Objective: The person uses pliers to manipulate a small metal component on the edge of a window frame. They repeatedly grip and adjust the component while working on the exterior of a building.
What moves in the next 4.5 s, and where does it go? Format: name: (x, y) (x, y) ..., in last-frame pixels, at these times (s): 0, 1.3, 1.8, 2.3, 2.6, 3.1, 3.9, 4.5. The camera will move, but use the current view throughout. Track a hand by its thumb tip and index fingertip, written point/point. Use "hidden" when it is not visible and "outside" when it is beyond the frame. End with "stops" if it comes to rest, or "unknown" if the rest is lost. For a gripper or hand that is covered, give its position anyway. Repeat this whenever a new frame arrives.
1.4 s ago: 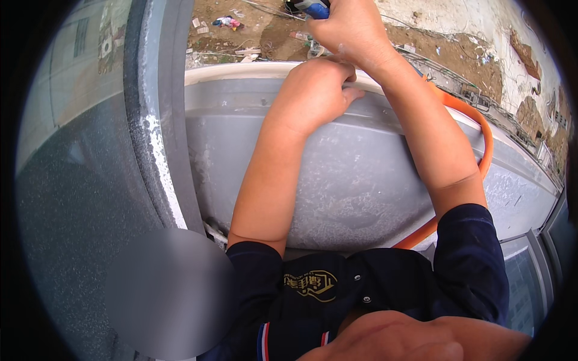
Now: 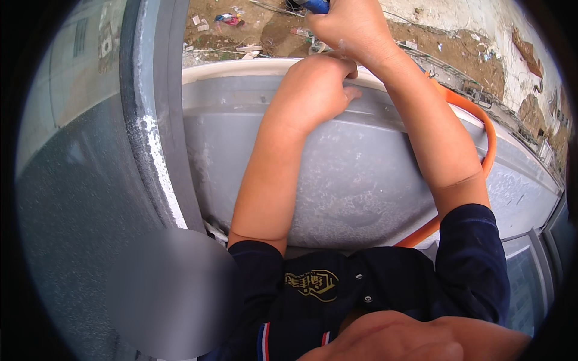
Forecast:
left hand: (355, 93)/(348, 77) (352, 95)/(347, 75) (349, 78)/(347, 78) (357, 86)/(344, 80) (351, 80)/(346, 72) (352, 83)/(344, 78) stops
right hand: (313, 6)/outside (309, 5)/outside (312, 5)/outside (309, 7)/outside (311, 7)/outside (309, 8)/outside (301, 11)/outside (321, 6)/outside

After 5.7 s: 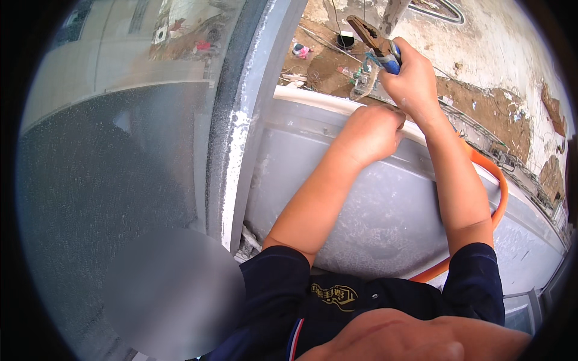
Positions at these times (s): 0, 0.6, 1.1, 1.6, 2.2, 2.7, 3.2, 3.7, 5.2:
left hand: (398, 136)/(393, 129) (399, 136)/(394, 129) (398, 136)/(394, 126) (402, 136)/(396, 128) (403, 135)/(395, 129) (405, 135)/(396, 127) (409, 130)/(399, 125) (407, 121)/(397, 116) (392, 101)/(376, 63)
right hand: (386, 68)/(391, 53) (385, 67)/(391, 55) (382, 70)/(386, 55) (383, 69)/(386, 51) (384, 68)/(390, 56) (379, 71)/(384, 52) (383, 73)/(385, 58) (371, 73)/(379, 60) (360, 73)/(362, 72)

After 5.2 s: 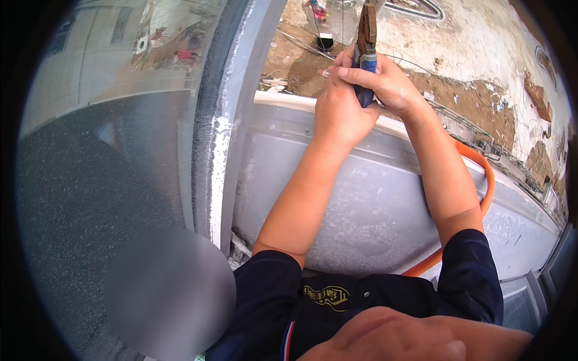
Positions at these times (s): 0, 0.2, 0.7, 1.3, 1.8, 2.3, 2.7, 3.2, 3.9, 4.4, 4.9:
blue-handled rusty pliers: (367, 60) (363, 60) (337, 51) (348, 53) (355, 56) (350, 56) (349, 52) (355, 56) (340, 58) (326, 60) (319, 59)
left hand: (372, 98)/(354, 62) (364, 96)/(347, 62) (347, 77)/(329, 62) (359, 77)/(337, 65) (359, 80)/(342, 65) (362, 73)/(343, 70) (361, 78)/(343, 72) (364, 84)/(350, 66) (353, 82)/(352, 79) (351, 82)/(344, 67) (348, 84)/(337, 66)
right hand: (339, 73)/(341, 72) (342, 67)/(331, 64) (414, 28)/(396, 37) (381, 37)/(391, 30) (374, 74)/(376, 61) (364, 49)/(363, 50) (355, 47)/(352, 49) (333, 72)/(343, 69) (322, 79)/(338, 66) (313, 83)/(329, 67) (310, 83)/(328, 69)

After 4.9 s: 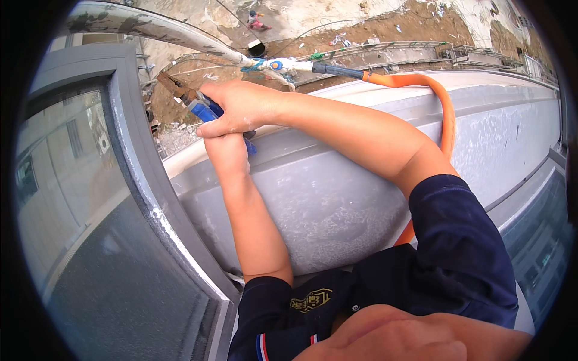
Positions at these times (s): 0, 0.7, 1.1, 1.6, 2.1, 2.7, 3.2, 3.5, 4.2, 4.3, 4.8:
left hand: (237, 108)/(223, 97) (238, 107)/(225, 96) (239, 108)/(222, 97) (241, 108)/(224, 96) (238, 109)/(221, 98) (238, 107)/(222, 97) (247, 105)/(229, 89) (247, 105)/(228, 90) (246, 106)/(231, 92) stops
right hand: (202, 135)/(216, 107) (200, 138)/(208, 107) (201, 137)/(212, 107) (200, 137)/(209, 108) (201, 136)/(213, 106) (201, 137)/(212, 106) (204, 133)/(206, 99) (204, 133)/(208, 101) (201, 133)/(216, 105) stops

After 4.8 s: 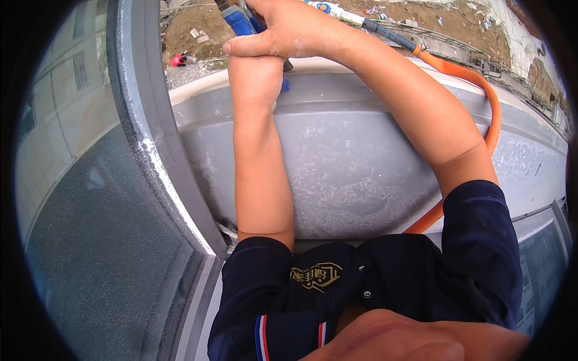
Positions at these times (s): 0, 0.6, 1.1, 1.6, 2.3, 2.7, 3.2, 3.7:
blue-handled rusty pliers: (238, 19) (238, 19) (234, 19) (233, 18) (255, 13) (252, 19) (235, 27) (229, 29)
left hand: (287, 35)/(275, 17) (282, 31)/(276, 15) (286, 37)/(268, 20) (286, 35)/(271, 19) (290, 30)/(287, 21) (296, 32)/(280, 17) (277, 39)/(268, 29) (271, 38)/(256, 26)
right hand: (222, 55)/(250, 27) (223, 55)/(248, 24) (224, 55)/(244, 26) (226, 54)/(244, 25) (238, 49)/(247, 18) (239, 52)/(252, 22) (231, 58)/(252, 29) (226, 61)/(245, 28)

